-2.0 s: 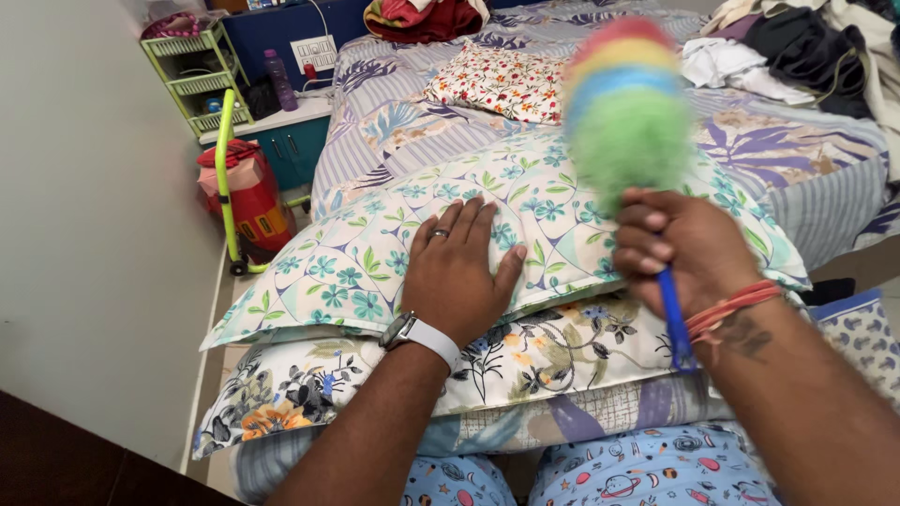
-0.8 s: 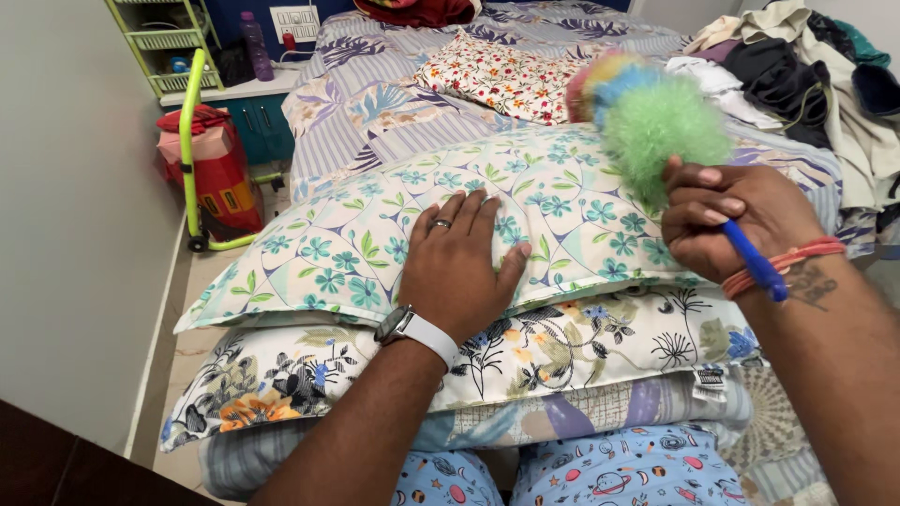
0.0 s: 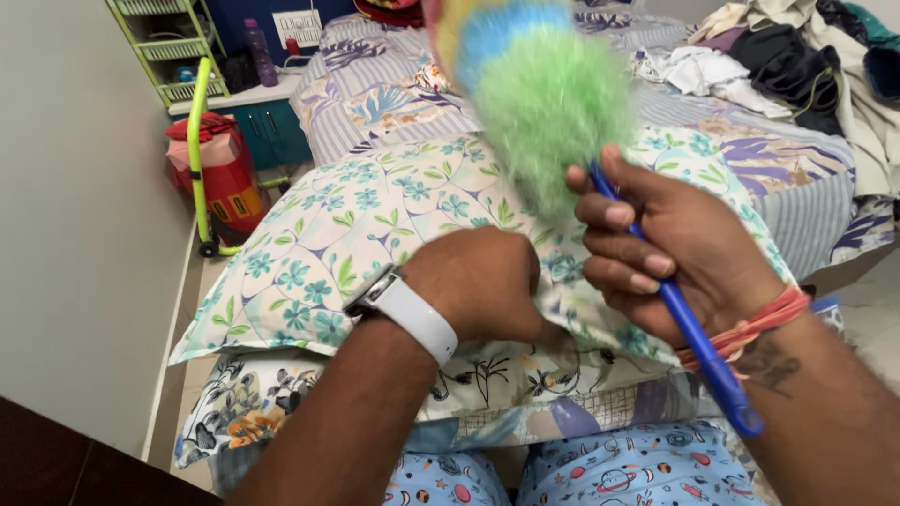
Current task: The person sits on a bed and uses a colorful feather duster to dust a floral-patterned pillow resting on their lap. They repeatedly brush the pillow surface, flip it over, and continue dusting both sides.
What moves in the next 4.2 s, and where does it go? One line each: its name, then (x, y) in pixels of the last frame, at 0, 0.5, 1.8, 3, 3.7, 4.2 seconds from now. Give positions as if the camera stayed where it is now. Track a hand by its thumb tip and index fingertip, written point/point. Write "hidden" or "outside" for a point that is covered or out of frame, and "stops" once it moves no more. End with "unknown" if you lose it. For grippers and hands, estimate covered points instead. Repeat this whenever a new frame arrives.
rainbow feather duster with blue handle: (551, 101) (486, 182) (505, 179) (538, 162) (527, 172) (656, 149)
white pillow with teal flowers: (485, 246) (521, 252) (524, 256) (538, 254) (544, 255) (548, 256)
left hand: (552, 351)/(501, 319) (448, 219)/(443, 212) (469, 222)/(448, 203) (470, 203)/(456, 180) (470, 210)/(453, 188) (470, 206)/(458, 188)
right hand: (618, 154)/(589, 187) (534, 245)/(515, 262) (558, 240)/(541, 255) (573, 227)/(569, 237) (556, 241)/(534, 262) (633, 200)/(611, 213)

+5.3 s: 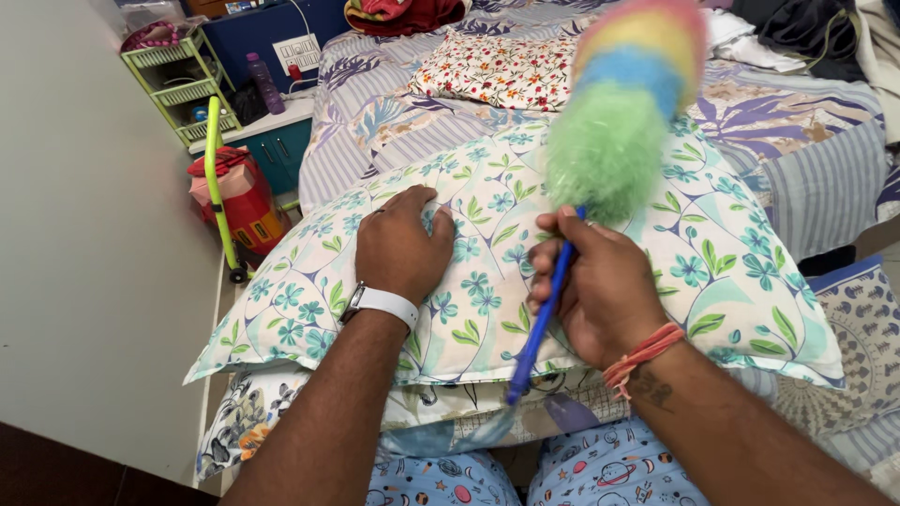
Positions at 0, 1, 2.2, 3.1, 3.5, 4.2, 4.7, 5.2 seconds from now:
rainbow feather duster with blue handle: (607, 143) (616, 143) (557, 149) (666, 147) (499, 168) (554, 156) (534, 157) (509, 154)
left hand: (443, 212)/(431, 197) (442, 212)/(432, 197) (442, 212)/(431, 197) (440, 212)/(431, 199) (449, 212)/(436, 207) (505, 202)/(495, 250) (465, 239)/(471, 228) (432, 222)/(426, 222)
right hand: (569, 211)/(543, 228) (578, 210)/(557, 234) (549, 205)/(525, 233) (632, 191)/(599, 218) (514, 225)/(510, 259) (506, 220)/(479, 228) (588, 199)/(584, 204) (693, 202)/(761, 216)

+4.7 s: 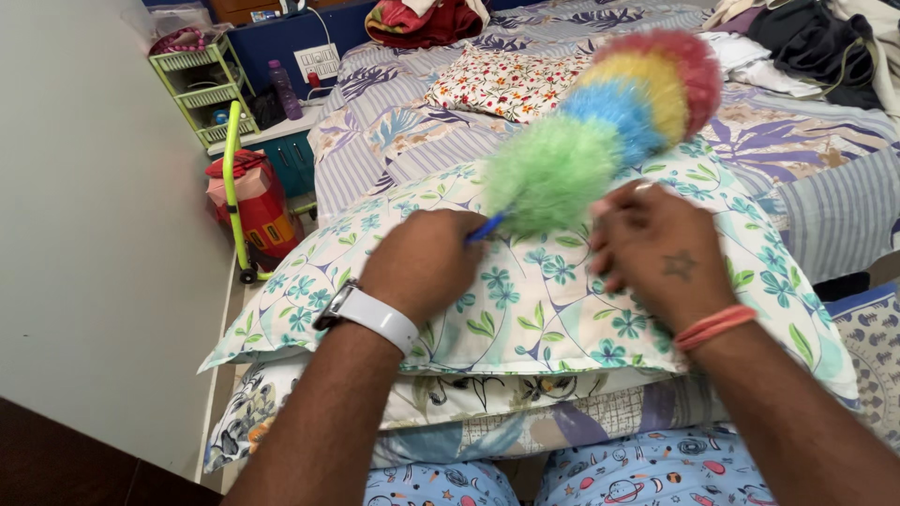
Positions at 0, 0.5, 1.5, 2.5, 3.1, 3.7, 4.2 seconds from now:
rainbow feather duster with blue handle: (551, 171) (526, 168) (549, 240) (543, 267) (511, 216) (469, 183) (494, 228)
white pillow with teal flowers: (537, 256) (539, 259) (516, 243) (511, 238) (517, 251) (521, 247) (520, 243)
left hand: (480, 248)/(487, 238) (449, 231)/(442, 230) (467, 254)/(428, 271) (447, 246)/(429, 261) (411, 233)/(402, 252) (374, 217)/(368, 243) (398, 245)/(388, 266)
right hand: (602, 213)/(598, 219) (707, 220)/(774, 237) (726, 182)/(738, 176) (729, 212)/(739, 221) (748, 223)/(757, 231) (761, 215)/(756, 234) (752, 217)/(752, 236)

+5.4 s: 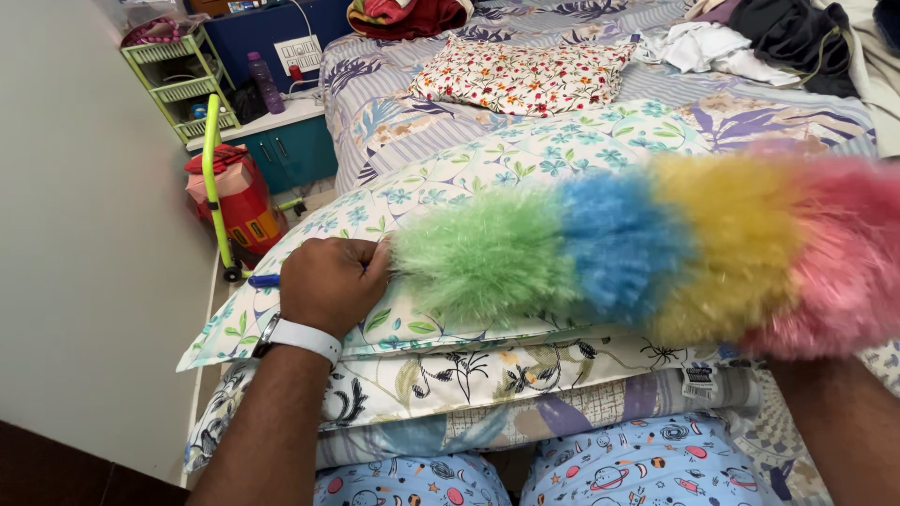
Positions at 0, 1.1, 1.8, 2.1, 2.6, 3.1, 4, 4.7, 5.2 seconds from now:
rainbow feather duster with blue handle: (489, 256) (470, 222) (478, 175) (621, 215) (441, 165) (471, 201) (364, 243) (570, 223) (381, 179)
left hand: (393, 242)/(383, 251) (369, 235)/(358, 258) (406, 221)/(388, 248) (522, 250)/(497, 261) (384, 226)/(366, 250) (389, 230)/(371, 257) (289, 261)/(264, 277) (469, 241)/(431, 258) (325, 228)/(299, 254)
right hand: (712, 194)/(727, 208) (721, 209)/(739, 209) (740, 205)/(732, 236) (744, 235)/(750, 233) (739, 204)/(734, 239) (742, 209)/(736, 234) (742, 213)/(737, 240) (732, 217)/(749, 210) (728, 209)/(739, 205)

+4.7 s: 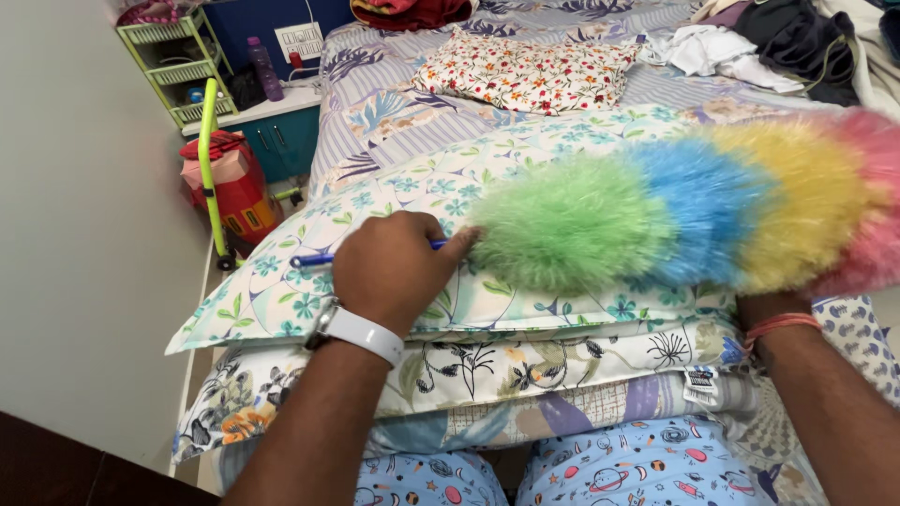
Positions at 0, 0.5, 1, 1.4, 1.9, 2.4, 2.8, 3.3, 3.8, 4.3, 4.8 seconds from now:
rainbow feather duster with blue handle: (577, 222) (386, 171) (459, 153) (502, 155) (356, 173) (529, 157) (398, 160) (404, 173) (497, 153) (344, 196) (541, 159)
white pillow with teal flowers: (498, 228) (511, 232) (510, 229) (520, 228) stops
left hand: (475, 237)/(435, 253) (327, 219)/(299, 245) (424, 225)/(400, 247) (451, 233)/(425, 261) (338, 242)/(316, 265) (492, 246)/(489, 282) (411, 216)/(414, 223) (442, 218)/(446, 226) (472, 214)/(484, 228) (401, 221)/(420, 233) (514, 223)/(513, 251)
right hand: (734, 222)/(751, 216) (733, 213)/(743, 210) (673, 216)/(695, 193) (604, 237)/(611, 204) stops

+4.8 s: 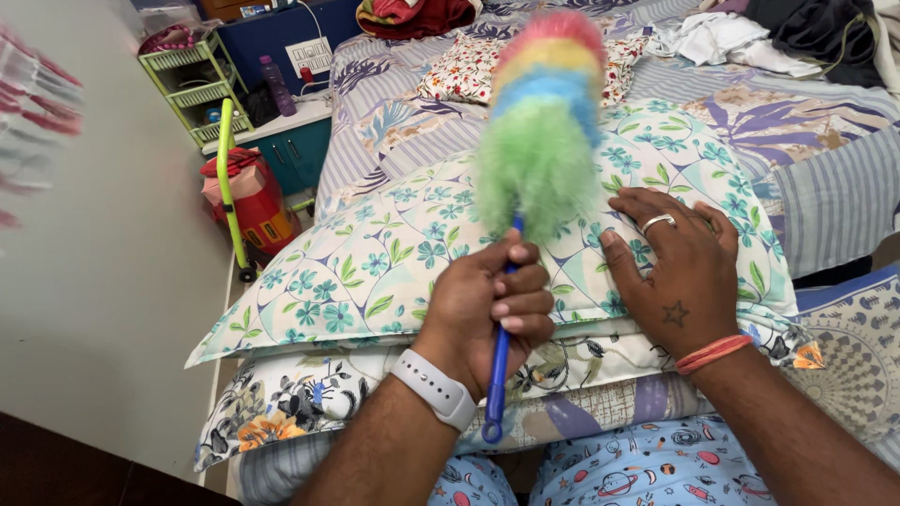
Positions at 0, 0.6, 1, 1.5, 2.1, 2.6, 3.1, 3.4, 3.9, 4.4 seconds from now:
rainbow feather duster with blue handle: (536, 163) (339, 206) (601, 170) (346, 203) (503, 166) (311, 220) (538, 172) (517, 167) (352, 216) (551, 170)
left hand: (512, 228)/(511, 257) (396, 225)/(405, 236) (555, 248)/(552, 277) (399, 229)/(410, 240) (502, 236)/(507, 264) (370, 239)/(392, 250) (532, 243)/(526, 276) (512, 237)/(517, 267) (424, 247)/(454, 258) (557, 254)/(578, 283)
right hand: (608, 238)/(613, 207) (606, 238)/(612, 206) (614, 246)/(630, 228) (609, 237)/(612, 207) (607, 239)/(611, 207) (609, 239)/(612, 207) (609, 240)/(614, 211) (608, 242)/(613, 212) (607, 240)/(610, 208) (637, 196)/(617, 225)

